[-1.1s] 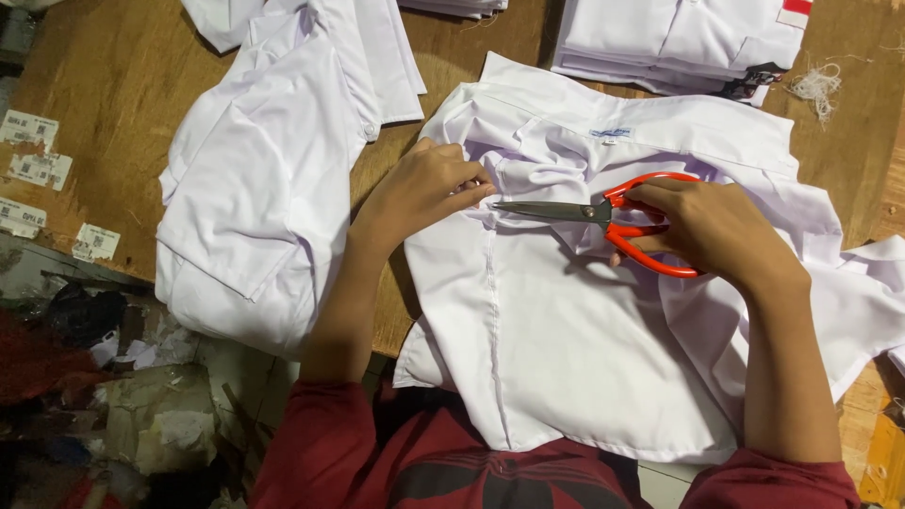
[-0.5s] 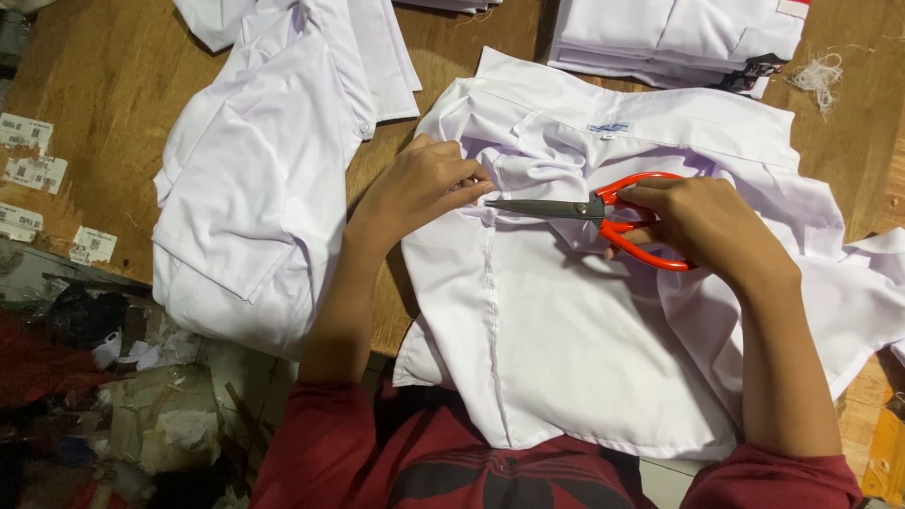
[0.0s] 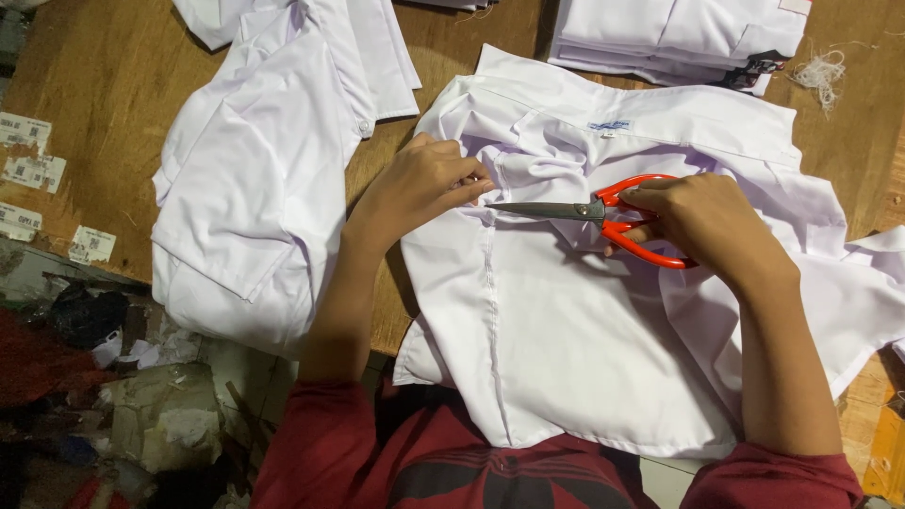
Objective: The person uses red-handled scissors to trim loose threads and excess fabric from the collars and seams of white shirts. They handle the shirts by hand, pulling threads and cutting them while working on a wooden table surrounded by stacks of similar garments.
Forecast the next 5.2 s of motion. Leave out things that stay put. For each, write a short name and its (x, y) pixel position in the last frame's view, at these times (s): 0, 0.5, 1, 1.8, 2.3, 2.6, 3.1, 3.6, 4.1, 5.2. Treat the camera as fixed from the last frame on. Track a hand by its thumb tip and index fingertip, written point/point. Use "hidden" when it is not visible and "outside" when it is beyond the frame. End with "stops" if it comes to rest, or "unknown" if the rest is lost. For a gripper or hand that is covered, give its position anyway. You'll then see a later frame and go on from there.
red-handled scissors: (600, 212) (606, 189) (591, 171) (585, 174) (585, 183) (593, 181) (798, 198) outside outside outside
white shirt with blue collar label: (605, 271) (602, 261) (597, 238) (597, 242) (597, 244) (597, 245) (615, 268) (593, 274) (587, 286) (570, 278)
left hand: (489, 186)/(475, 187) (485, 179)/(475, 180) (486, 180)/(472, 182) (492, 183)/(477, 182) (493, 178)/(483, 180) (467, 146)/(459, 160) (571, 217)/(545, 213) (712, 330)/(790, 308) (647, 245)/(687, 262) (468, 115)/(452, 102)
right hand: (643, 220)/(650, 221) (625, 238)/(656, 200) (613, 261)/(650, 209) (598, 255)/(631, 211) (623, 218)/(629, 209) (632, 220)/(636, 199) (757, 235)/(792, 207) (810, 280)/(857, 263) (822, 320)/(875, 316) (751, 282)/(772, 268)

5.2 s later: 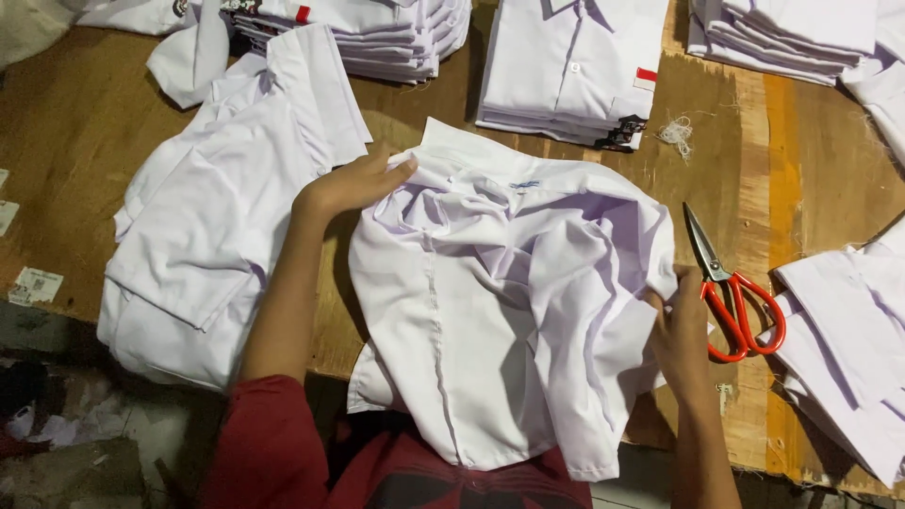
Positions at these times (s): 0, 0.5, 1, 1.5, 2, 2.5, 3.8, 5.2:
white shirt with blue collar label: (509, 297) (561, 291) (593, 283) (534, 313) (545, 310) (561, 278) (553, 288) (579, 270)
left hand: (415, 161)/(402, 153) (409, 128)/(396, 95) (422, 136)/(414, 121) (511, 267)/(548, 236) (536, 209)/(535, 201) (420, 170)/(415, 177) (363, 260)/(372, 258) (342, 153)/(341, 155)
right hand: (652, 292)/(666, 279) (783, 246)/(790, 234) (854, 182)/(882, 169) (550, 294)/(537, 259) (508, 432)/(505, 363) (737, 366)/(733, 350) (780, 421)/(772, 414) (819, 271)/(825, 256)

